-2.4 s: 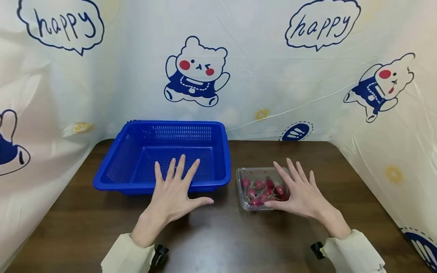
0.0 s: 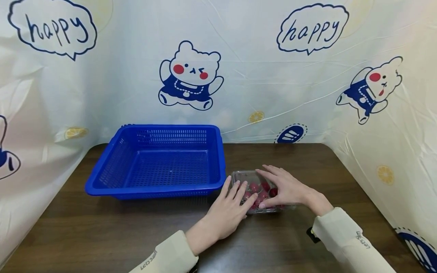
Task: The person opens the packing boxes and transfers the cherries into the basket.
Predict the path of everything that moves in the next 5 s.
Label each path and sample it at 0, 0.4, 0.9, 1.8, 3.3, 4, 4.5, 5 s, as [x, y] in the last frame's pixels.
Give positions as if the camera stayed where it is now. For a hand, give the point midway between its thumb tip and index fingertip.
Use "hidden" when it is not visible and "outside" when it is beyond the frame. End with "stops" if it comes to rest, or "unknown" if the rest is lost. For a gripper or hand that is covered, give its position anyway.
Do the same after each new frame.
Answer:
left hand: [246, 206] [243, 207] [244, 203] [249, 202] [250, 205] [253, 203] [249, 200] [250, 198]
right hand: [252, 187] [252, 188] [254, 189] [254, 187] [249, 192] [249, 188] [252, 177] [254, 176]

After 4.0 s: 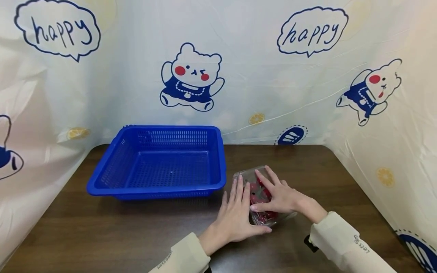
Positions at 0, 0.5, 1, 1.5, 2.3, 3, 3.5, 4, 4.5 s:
left hand: [253, 204] [250, 201] [250, 198] [247, 198] [247, 198] [236, 194] [237, 203] stops
right hand: [249, 188] [252, 178] [255, 176] [256, 175] [250, 180] [248, 184] stops

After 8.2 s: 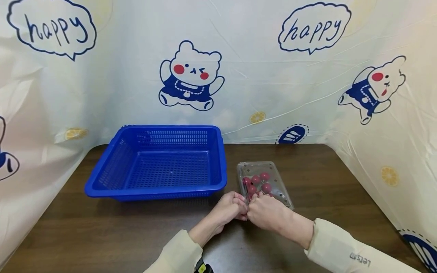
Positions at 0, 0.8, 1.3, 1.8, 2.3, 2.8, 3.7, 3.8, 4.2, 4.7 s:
right hand: [247, 207] [246, 204] [247, 203] [246, 202] [248, 202] [249, 201] [245, 199] stops

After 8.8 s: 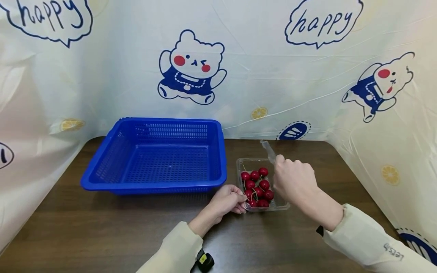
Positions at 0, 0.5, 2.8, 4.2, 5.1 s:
right hand: [276, 172] [296, 166] [318, 192] [310, 195] [303, 177]

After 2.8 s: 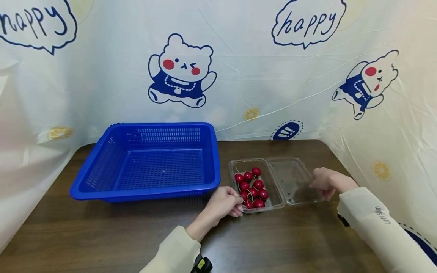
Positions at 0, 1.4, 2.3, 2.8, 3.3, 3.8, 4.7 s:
right hand: [311, 191] [304, 194] [296, 176] [286, 169] [273, 167] [266, 178] [265, 179]

